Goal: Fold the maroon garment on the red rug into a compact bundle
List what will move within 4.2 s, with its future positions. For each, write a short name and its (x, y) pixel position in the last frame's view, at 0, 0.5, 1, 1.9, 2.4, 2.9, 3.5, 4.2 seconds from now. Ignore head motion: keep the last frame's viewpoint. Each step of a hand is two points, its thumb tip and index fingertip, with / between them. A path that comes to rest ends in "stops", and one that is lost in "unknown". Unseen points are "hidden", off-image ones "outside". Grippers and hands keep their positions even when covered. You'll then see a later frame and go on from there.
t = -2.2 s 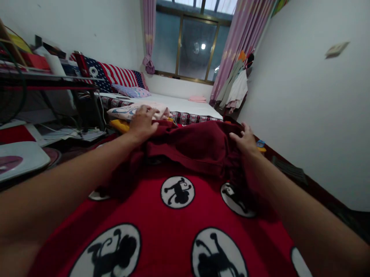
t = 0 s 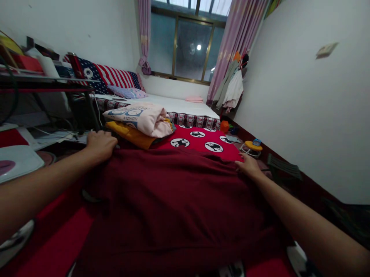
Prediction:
maroon sweatshirt: (179, 199) (177, 198) (197, 156) (194, 161) (194, 163) (191, 163) (189, 162) (187, 163)
left hand: (116, 145)/(115, 145) (160, 157)/(157, 154) (181, 126)/(177, 114) (186, 169)/(185, 160) unknown
right hand: (237, 160)/(238, 154) (216, 162)/(218, 155) unknown

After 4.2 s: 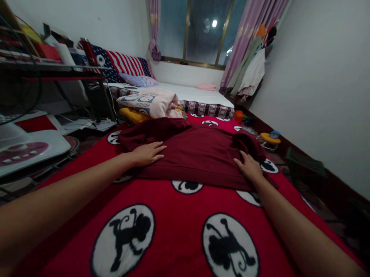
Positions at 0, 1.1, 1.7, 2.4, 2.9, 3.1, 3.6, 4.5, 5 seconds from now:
maroon sweatshirt: (199, 152) (201, 145) (204, 146) (205, 145) (208, 177) (208, 177) (193, 174) (205, 176) (201, 175)
right hand: (236, 158)/(241, 151) (256, 162)/(250, 158) (263, 167)/(253, 171) (287, 165)/(281, 172) unknown

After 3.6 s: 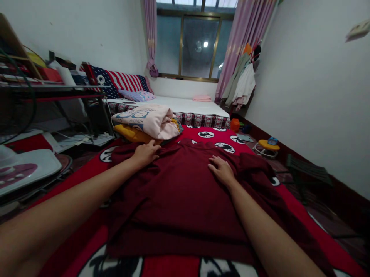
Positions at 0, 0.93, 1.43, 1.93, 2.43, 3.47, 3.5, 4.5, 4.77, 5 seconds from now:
maroon sweatshirt: (188, 192) (201, 194) (196, 193) (195, 191) (199, 189) (194, 195) (194, 196) (191, 196) (199, 200) (213, 201)
left hand: (159, 154)/(160, 149) (193, 158)/(192, 154) (188, 154)/(191, 150) (183, 144)/(181, 141) (193, 150)/(194, 142) (193, 202)/(196, 178) (190, 206)/(195, 183) (109, 148)/(104, 145) (182, 95)/(183, 91) (205, 154)/(208, 142)
right hand: (208, 164)/(208, 159) (221, 159)/(226, 152) unknown

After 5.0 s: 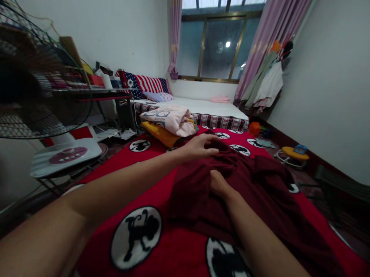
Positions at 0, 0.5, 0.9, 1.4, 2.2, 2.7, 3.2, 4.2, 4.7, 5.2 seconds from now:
maroon sweatshirt: (223, 189) (232, 190) (228, 186) (225, 185) (220, 184) (221, 182) (219, 182) (222, 190) (221, 187) (217, 184)
left hand: (219, 151)/(222, 141) (191, 219)/(204, 178) (190, 210)/(189, 213) (204, 174)/(204, 164) (205, 177)/(206, 167) (205, 176)/(207, 169) (203, 176)/(207, 165) (194, 165)/(195, 155) (195, 166)/(197, 159) (196, 166)/(196, 156)
right hand: (201, 180)/(199, 182) (196, 173)/(189, 176) (207, 191)/(199, 212) (207, 160)/(204, 154) (206, 141)/(205, 137) (203, 146)/(204, 150) (194, 138)/(193, 138) (227, 154)/(226, 153) (203, 141)/(206, 144) (195, 138)/(194, 139)

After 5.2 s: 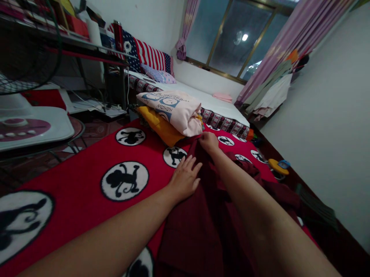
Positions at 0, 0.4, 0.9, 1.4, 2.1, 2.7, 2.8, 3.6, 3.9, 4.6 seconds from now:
maroon sweatshirt: (221, 204) (221, 205) (236, 215) (240, 222) (234, 214) (234, 212) (236, 214) (231, 215) (227, 213) (231, 222)
left hand: (199, 179)/(202, 165) (200, 179)/(197, 165) (206, 195)/(202, 175) (226, 206)/(220, 195) (216, 194)/(213, 177) (216, 194)/(213, 176) (215, 194)/(213, 174) (170, 147)/(169, 142) (184, 159)/(177, 145) (145, 136)/(147, 130)
right hand: (201, 140)/(199, 140) (196, 150)/(193, 142) (215, 215)/(208, 198) (248, 200)/(243, 195) (287, 159)/(283, 162) (301, 162)/(298, 163) (346, 170)/(333, 167) (248, 158)/(239, 161) (237, 190)/(238, 184) (247, 207)/(244, 210)

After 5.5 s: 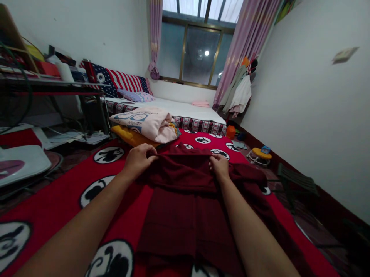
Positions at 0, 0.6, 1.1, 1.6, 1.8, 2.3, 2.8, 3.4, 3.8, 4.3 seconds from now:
left hand: (157, 158)/(156, 156) (197, 190)/(203, 182) (212, 191)/(211, 192) (194, 191)/(192, 193) (161, 164)/(154, 158) (152, 166)/(146, 167) (193, 164)/(197, 159) (205, 158)/(205, 154) (189, 186)/(194, 177) (150, 169)/(146, 166)
right hand: (208, 158)/(207, 158) (214, 156)/(215, 158) (205, 170)/(203, 164) (206, 169)/(203, 166) (199, 168)/(198, 167) (209, 177)/(211, 179) (214, 188)/(216, 186) (215, 189)/(219, 189) (198, 175)/(200, 176) (190, 174)/(191, 176)

